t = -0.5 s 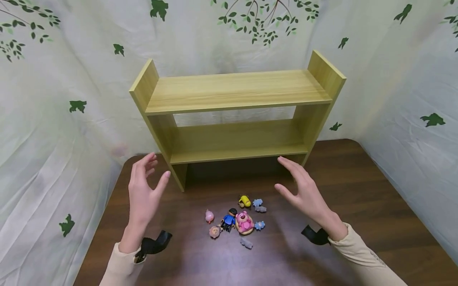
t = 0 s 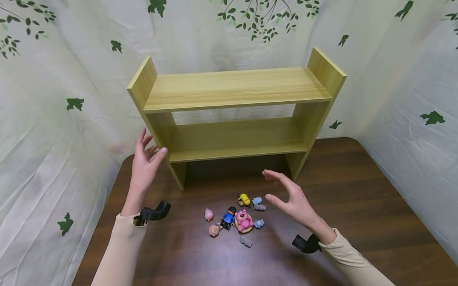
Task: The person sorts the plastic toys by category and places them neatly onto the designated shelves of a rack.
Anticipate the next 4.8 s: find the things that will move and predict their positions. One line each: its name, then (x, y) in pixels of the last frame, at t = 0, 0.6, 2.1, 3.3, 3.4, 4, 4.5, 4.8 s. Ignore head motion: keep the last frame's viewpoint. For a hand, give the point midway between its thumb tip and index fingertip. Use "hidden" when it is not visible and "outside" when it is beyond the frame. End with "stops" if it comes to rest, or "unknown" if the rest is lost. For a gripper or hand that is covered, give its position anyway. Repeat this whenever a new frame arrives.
pink bear toy: (243, 221) (243, 221) (244, 221) (242, 205) (242, 202) (238, 188) (229, 175) (223, 167)
left hand: (148, 138) (156, 130) stops
right hand: (258, 185) (244, 199) (236, 219) (236, 204) (236, 202) (233, 189) (225, 175) (219, 166)

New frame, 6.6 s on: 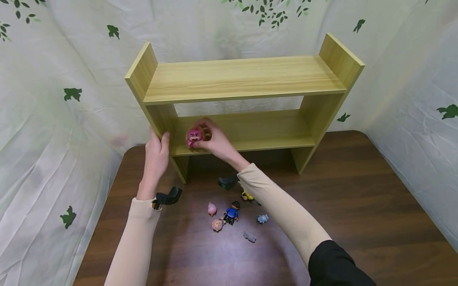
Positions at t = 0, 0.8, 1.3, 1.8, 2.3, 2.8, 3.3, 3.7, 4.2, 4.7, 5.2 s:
pink bear toy: (195, 137) (189, 138) stops
right hand: (187, 136) (180, 136) (179, 139) (181, 140) (179, 139) (178, 135) (178, 136) (178, 136) (177, 133) (176, 134) (177, 138)

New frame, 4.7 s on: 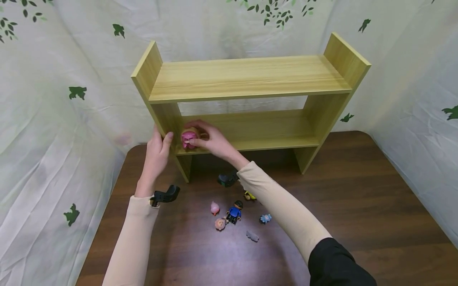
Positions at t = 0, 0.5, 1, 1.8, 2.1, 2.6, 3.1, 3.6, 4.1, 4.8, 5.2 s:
right hand: (180, 133) (181, 137) (183, 139) (181, 131) (180, 134) (180, 132) (183, 130) (185, 129) (185, 131) (187, 131) (193, 129)

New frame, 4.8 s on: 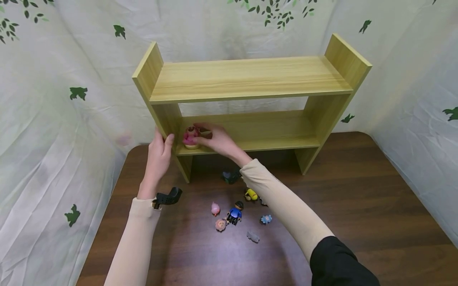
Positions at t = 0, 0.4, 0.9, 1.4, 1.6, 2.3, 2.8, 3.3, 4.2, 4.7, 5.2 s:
yellow minion toy: (251, 195) (251, 195) (251, 195) (251, 195) (251, 195) (251, 195) (251, 195) (251, 195) (250, 195) (254, 186) (253, 182)
right hand: (187, 132) (193, 130) (209, 134) (222, 151) (230, 161) (245, 179) (248, 187) (246, 191) (244, 195) (247, 185) (244, 181)

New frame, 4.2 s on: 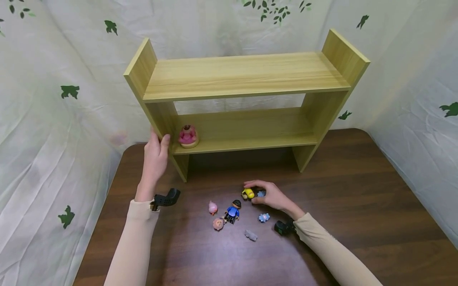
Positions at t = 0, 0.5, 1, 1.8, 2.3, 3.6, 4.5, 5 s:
yellow minion toy: (248, 194) (251, 185) (249, 182) (244, 177) (239, 170) (217, 138) (210, 133) (212, 132)
right hand: (241, 194) (244, 184) (241, 180) (236, 171) (232, 163) (211, 134) (201, 129) (202, 129)

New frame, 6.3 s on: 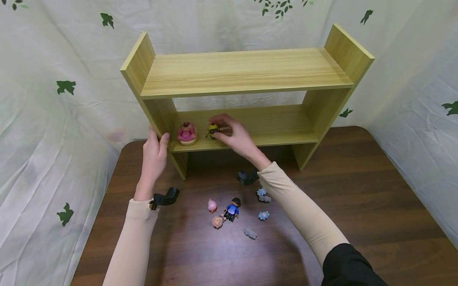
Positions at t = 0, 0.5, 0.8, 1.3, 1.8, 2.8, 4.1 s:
right hand: (205, 127) (213, 125) (221, 127) (228, 135) (232, 155) (228, 189) (229, 199)

